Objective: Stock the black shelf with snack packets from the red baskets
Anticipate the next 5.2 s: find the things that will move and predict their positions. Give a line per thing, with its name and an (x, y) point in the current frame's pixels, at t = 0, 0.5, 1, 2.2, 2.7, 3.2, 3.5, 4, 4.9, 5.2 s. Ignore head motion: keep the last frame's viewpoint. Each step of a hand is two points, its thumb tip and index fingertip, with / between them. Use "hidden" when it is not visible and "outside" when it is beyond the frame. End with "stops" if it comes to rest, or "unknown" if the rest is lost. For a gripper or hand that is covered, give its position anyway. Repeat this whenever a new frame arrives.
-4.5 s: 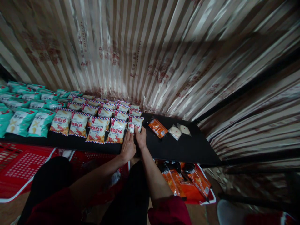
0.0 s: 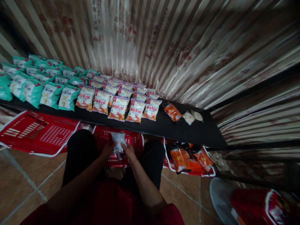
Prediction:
white and orange snack packet with striped edges: (119, 142) (118, 145) (117, 146) (120, 149) (120, 148) (118, 148) (117, 146) (117, 151) (125, 143) (131, 139)
left hand: (118, 143)/(116, 144) (116, 147)/(116, 146) (115, 148)/(115, 148) (116, 152)/(117, 147) (119, 156)/(119, 147) (118, 160)/(117, 146) (113, 154)/(115, 144) (115, 154)/(118, 146) (121, 144)/(122, 139) (130, 152)/(129, 144)
right hand: (121, 143)/(121, 143) (121, 145)/(121, 146) (123, 143)/(121, 146) (121, 145)/(122, 148) (120, 146)/(122, 148) (121, 144)/(120, 146) (120, 148)/(124, 140) (121, 152)/(120, 141) (131, 145)/(129, 142) (137, 142)/(134, 140)

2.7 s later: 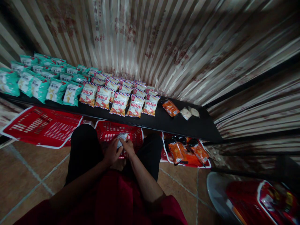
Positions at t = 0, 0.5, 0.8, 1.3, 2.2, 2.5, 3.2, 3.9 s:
white and orange snack packet with striped edges: (121, 141) (120, 141) (118, 139) (118, 143) (126, 135) (131, 131) (148, 124) (153, 114)
left hand: (121, 147)/(120, 140) (120, 151)/(119, 139) (115, 146)/(117, 137) (117, 145)/(120, 139) (123, 134)/(124, 131) (131, 142)/(130, 136) (145, 131)/(145, 125) (150, 127)/(152, 119)
right hand: (121, 139)/(123, 141) (122, 137)/(122, 139) (121, 141)/(125, 133) (123, 144)/(121, 134) (132, 136)/(130, 135) (137, 134)/(135, 133) (153, 129)/(152, 127) (157, 117)/(156, 116)

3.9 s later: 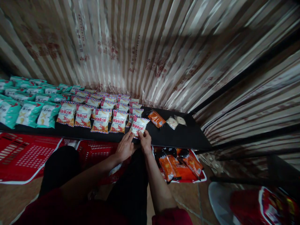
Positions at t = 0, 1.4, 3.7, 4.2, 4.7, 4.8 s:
white and orange snack packet with striped edges: (115, 169) hidden (107, 168) (107, 162) stops
left hand: (132, 143)/(135, 134) (130, 143)/(134, 135) (107, 164)/(104, 165) (105, 160)/(104, 161) (102, 162)/(102, 159) (100, 164)/(102, 157)
right hand: (139, 131)/(140, 130) (136, 128)/(140, 126) (112, 168)/(111, 163) (109, 166)/(108, 153) (111, 164)/(109, 155) (111, 165)/(109, 156)

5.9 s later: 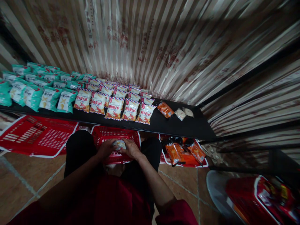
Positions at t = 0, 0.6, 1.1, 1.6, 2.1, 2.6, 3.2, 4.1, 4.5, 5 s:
white and orange snack packet with striped edges: (119, 145) (119, 143) (122, 141) (129, 136) (141, 130) (148, 121) (148, 118) (147, 114) stops
left hand: (117, 146)/(118, 141) (118, 143)/(117, 139) (119, 140)/(118, 137) (128, 140)/(127, 136) (139, 133)/(137, 129) (144, 125)/(142, 118) (146, 123)/(143, 116) (144, 123)/(143, 114) (141, 129)/(143, 120) (141, 128)/(143, 121)
right hand: (120, 152)/(121, 139) (122, 147)/(121, 142) (125, 144)/(123, 141) (132, 139)/(130, 135) (143, 134)/(143, 130) (149, 125)/(150, 119) (150, 121)/(150, 116) (147, 118)/(150, 114) stops

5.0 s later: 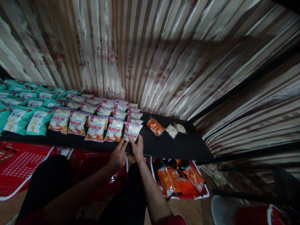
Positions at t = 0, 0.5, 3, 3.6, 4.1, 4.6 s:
right hand: (131, 138)/(135, 134) (133, 141)/(140, 136) (101, 166)/(104, 167) (104, 166)/(107, 167) (104, 168)/(108, 167) (103, 168)/(106, 168)

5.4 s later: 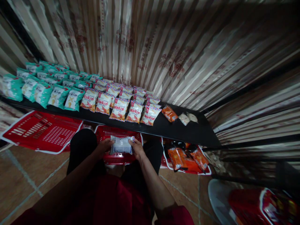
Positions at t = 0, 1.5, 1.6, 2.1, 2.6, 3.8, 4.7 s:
white and orange snack packet with striped edges: (121, 145) (120, 146) (121, 147) (122, 148) (123, 148) (122, 140) (135, 119)
left hand: (115, 141)/(114, 143) (112, 142)/(111, 139) (112, 144)/(111, 139) (112, 148)/(117, 142) (121, 153)/(122, 143) (122, 143)/(121, 138) (131, 125)/(128, 117)
right hand: (128, 140)/(129, 139) (126, 140)/(127, 141) (126, 141)/(127, 141) (124, 141)/(125, 143) (124, 140)/(126, 142) (127, 140)/(125, 139) (137, 124)/(139, 120)

